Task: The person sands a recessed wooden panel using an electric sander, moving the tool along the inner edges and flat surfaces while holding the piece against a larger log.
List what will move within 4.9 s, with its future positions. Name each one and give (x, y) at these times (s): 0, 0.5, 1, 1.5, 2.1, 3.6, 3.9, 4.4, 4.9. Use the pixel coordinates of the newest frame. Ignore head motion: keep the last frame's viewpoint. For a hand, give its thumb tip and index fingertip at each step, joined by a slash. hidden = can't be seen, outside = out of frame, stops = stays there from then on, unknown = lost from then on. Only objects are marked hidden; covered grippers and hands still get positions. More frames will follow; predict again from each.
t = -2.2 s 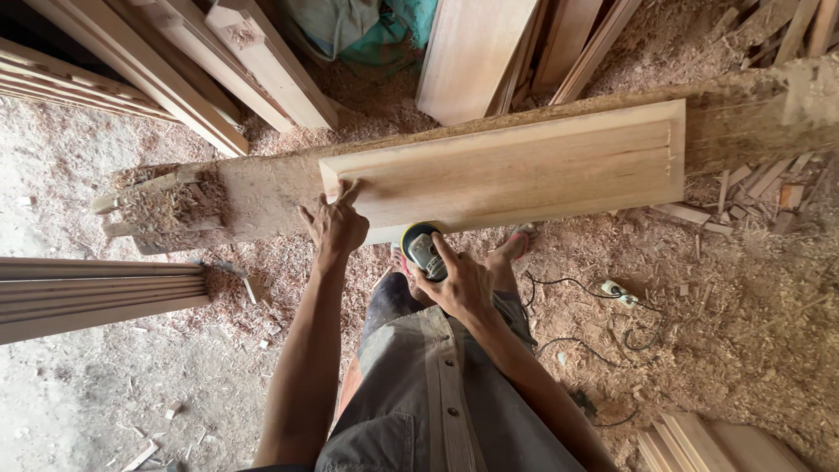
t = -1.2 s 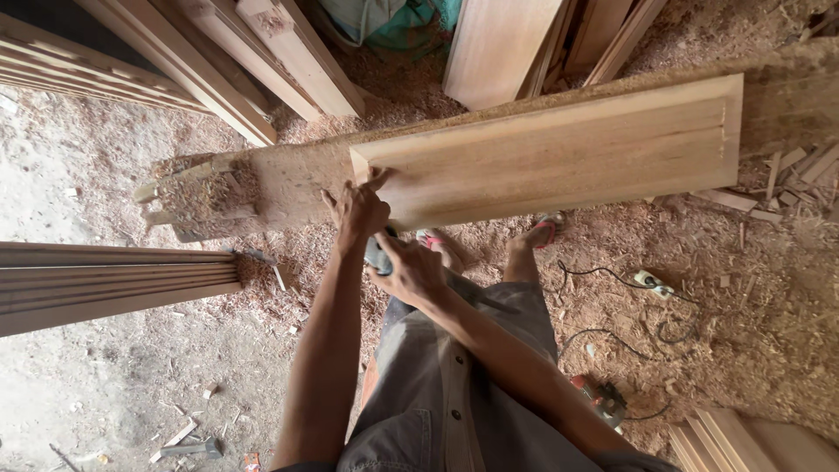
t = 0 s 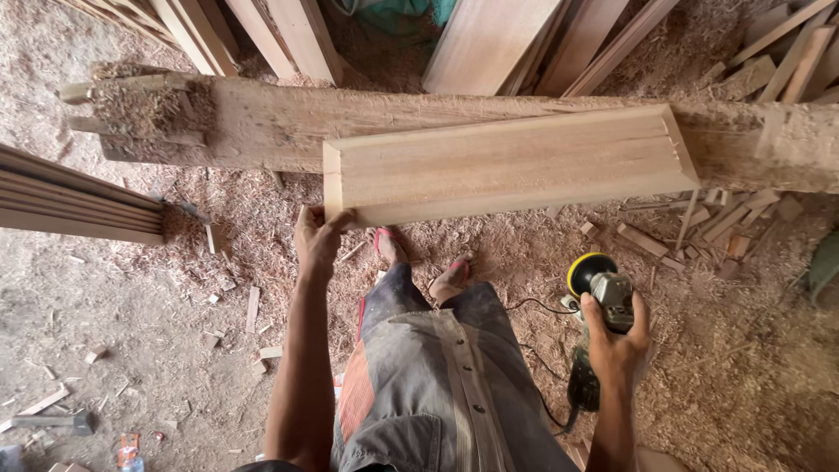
recessed wooden panel: (509, 165) (505, 161) (469, 163) (459, 167) (459, 170) (520, 165) (524, 160) stops
electric sander with yellow disc: (608, 296) (625, 291) (630, 267) (637, 248) (624, 243) (456, 231) (434, 228) (397, 230) (375, 229)
left hand: (352, 210)/(330, 208) (352, 196)/(329, 192) (351, 175)/(302, 174) (364, 166)/(310, 146) (362, 168)/(306, 149) (372, 167)/(347, 149) (373, 167)/(348, 148) (377, 169)/(353, 152) (377, 169)/(354, 153)
right hand: (589, 300)/(629, 287) (606, 293)/(651, 282) (617, 272)/(654, 261) (621, 253)/(659, 235) (610, 253)/(644, 232) (439, 245)/(472, 214) (418, 246)/(451, 212) (383, 247)/(413, 208) (361, 247)/(390, 209)

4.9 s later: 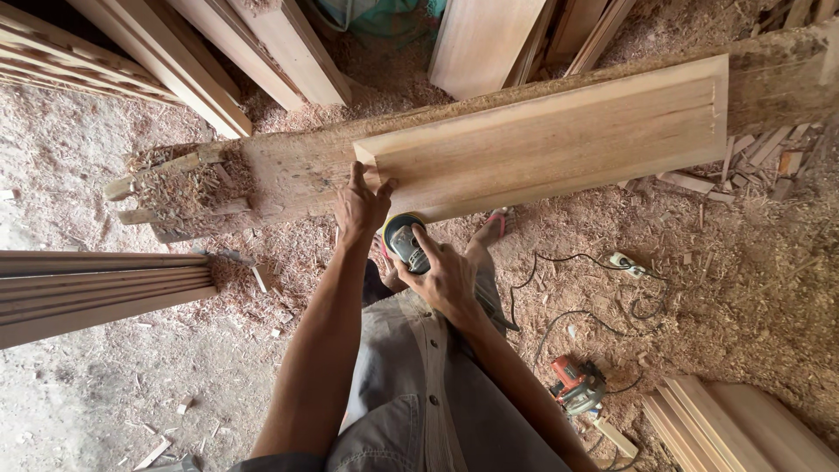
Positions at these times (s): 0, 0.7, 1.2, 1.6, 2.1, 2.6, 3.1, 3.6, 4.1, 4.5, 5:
recessed wooden panel: (545, 139) (550, 138) (540, 140) (520, 135) (538, 109) (519, 130) (480, 114) (527, 138) (583, 142) (608, 139) (618, 134)
electric sander with yellow disc: (409, 245) (391, 258) (577, 270) (651, 294) (664, 291) (659, 280) (664, 302) (702, 329) (647, 254) (495, 252) (475, 244)
left hand: (395, 182)/(370, 171) (398, 182)/(364, 169) (380, 197)/(389, 206) (356, 172)/(367, 196) (402, 230)/(414, 236) (392, 252)/(407, 262) (445, 115)/(415, 126) (498, 98)/(471, 113) (490, 134)/(462, 107) (462, 183)/(419, 142) (468, 178)/(426, 135)
right hand: (399, 265)/(419, 222) (382, 278)/(392, 234) (561, 284)/(595, 257) (639, 302)/(674, 284) (650, 298)/(689, 283) (642, 283)/(678, 274) (648, 301)/(690, 307) (689, 325)/(723, 331) (629, 265)/(662, 239) (487, 272)/(508, 232) (467, 264)/(485, 220)

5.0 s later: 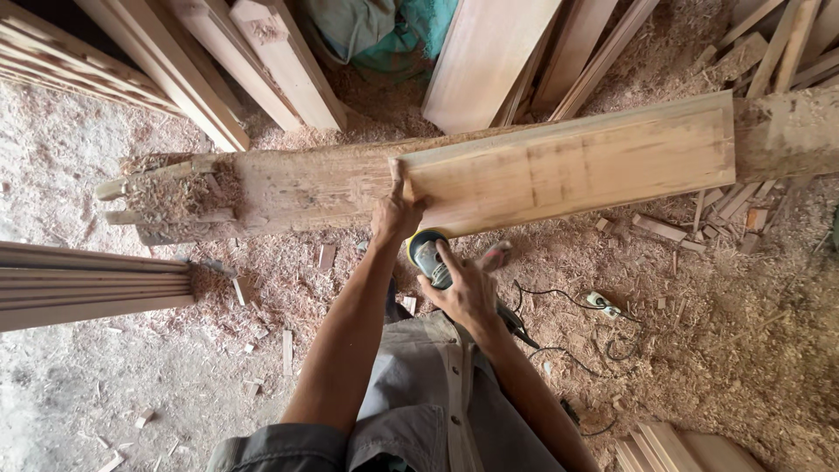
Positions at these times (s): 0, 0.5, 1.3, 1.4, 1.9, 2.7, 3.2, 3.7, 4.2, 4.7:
recessed wooden panel: (570, 163) (559, 170) (500, 185) (503, 185) (500, 185) (501, 183) (505, 184) (509, 182) (513, 181) (521, 179)
electric sander with yellow disc: (431, 260) (502, 251) (697, 214) (713, 213) (701, 216) (700, 214) (699, 214) (679, 217) (650, 219) (632, 220)
left hand: (432, 198)/(392, 155) (416, 205)/(378, 165) (385, 206)/(352, 174) (390, 204)/(356, 171) (390, 200)/(360, 165) (388, 204)/(360, 170) (393, 204)/(363, 171) stops
right hand: (423, 280)/(442, 237) (489, 266)/(512, 229) (690, 227)/(716, 203) (704, 225)/(729, 204) (690, 228)/(718, 208) (690, 225)/(719, 205) (688, 226)/(716, 205) (669, 228)/(693, 203) (641, 233)/(667, 204) (623, 235)/(647, 203)

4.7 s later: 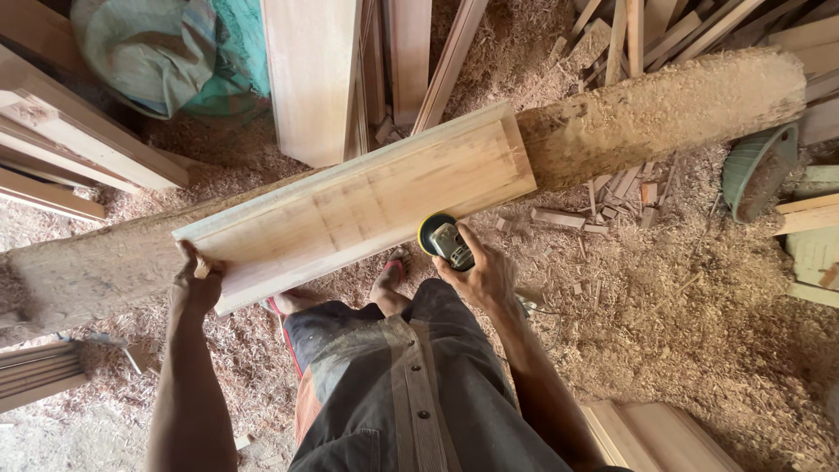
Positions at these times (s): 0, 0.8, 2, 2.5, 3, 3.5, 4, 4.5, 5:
recessed wooden panel: (363, 208) (374, 203) (373, 197) (378, 191) (378, 187) (378, 187) (378, 187) (374, 188) (377, 180)
electric sander with yellow disc: (447, 243) (388, 265) (319, 292) (288, 303) (266, 309) (246, 318) (232, 336) (317, 300) (255, 310)
left hand: (216, 263)/(179, 239) (230, 258)/(188, 238) (238, 259)/(195, 235) (239, 256)/(204, 235) (241, 254)/(211, 229) (241, 253)/(220, 236) (242, 256)/(209, 227) (250, 280)/(214, 245) (226, 264)/(219, 244)
right hand: (439, 260)/(459, 222) (380, 285)/(398, 242) (311, 316)/(326, 271) (284, 326)/(296, 279) (259, 333)/(272, 286) (242, 341)/(253, 294) (231, 361)/(233, 313) (310, 323)/(328, 279) (248, 336)/(253, 286)

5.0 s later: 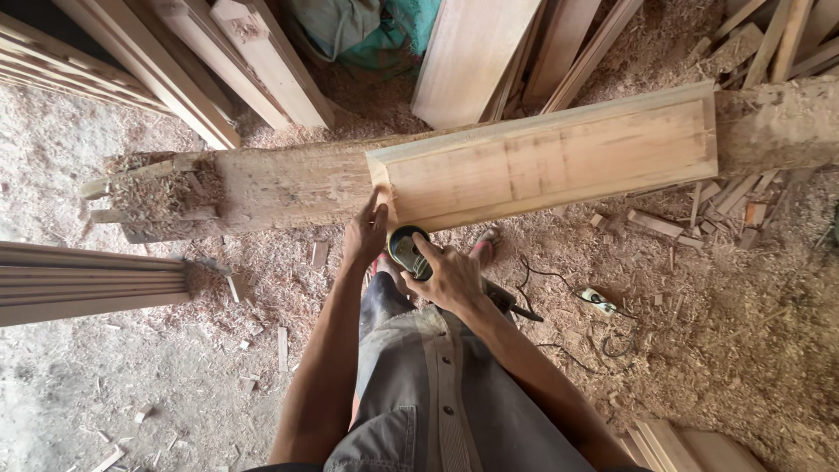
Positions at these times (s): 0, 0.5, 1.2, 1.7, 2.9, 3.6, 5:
recessed wooden panel: (545, 156) (541, 161) (501, 173) (491, 173) (491, 179) (522, 174) (566, 158)
electric sander with yellow disc: (413, 253) (456, 245) (647, 218) (737, 207) (684, 221) (578, 231) (410, 249)
left hand: (384, 207)/(376, 187) (408, 208)/(368, 189) (381, 215)/(346, 190) (379, 210)/(345, 188) (390, 187)/(347, 162) (395, 186)/(363, 160) (416, 180)/(397, 154)
right hand: (403, 275)/(416, 231) (446, 262)/(463, 225) (633, 234)/(662, 197) (725, 216)/(753, 200) (673, 233)/(699, 212) (568, 247)/(595, 211) (397, 268)/(417, 228)

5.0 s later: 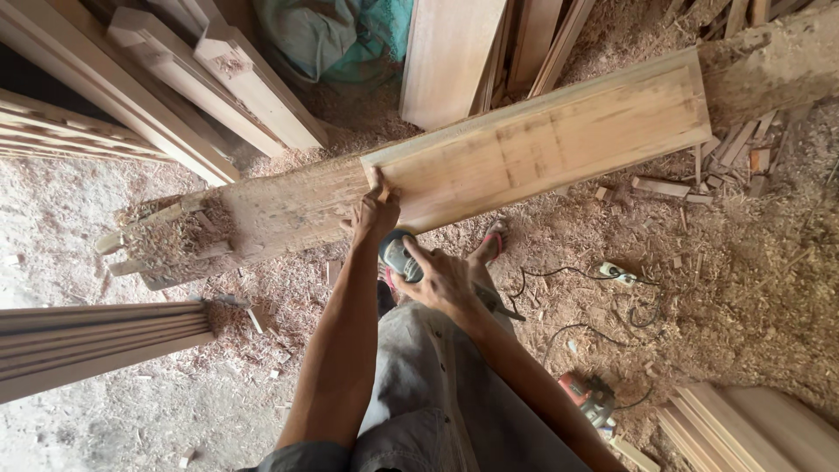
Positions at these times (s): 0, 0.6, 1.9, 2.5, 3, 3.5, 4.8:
recessed wooden panel: (540, 143) (488, 158) (447, 109) (449, 114) (451, 112) (446, 113) (457, 114)
electric sander with yellow disc: (402, 257) (524, 259) (558, 262) (482, 270) (491, 266) (534, 257) (476, 283)
left hand: (398, 189)/(375, 166) (346, 217)/(317, 205) (476, 215)/(400, 187) (478, 211)/(419, 173) stops
right hand: (393, 277)/(406, 235) (515, 271)/(532, 247) (553, 277)/(565, 241) (475, 295)/(486, 249) (486, 288)/(499, 245) (525, 274)/(547, 237) (472, 306)/(479, 263)

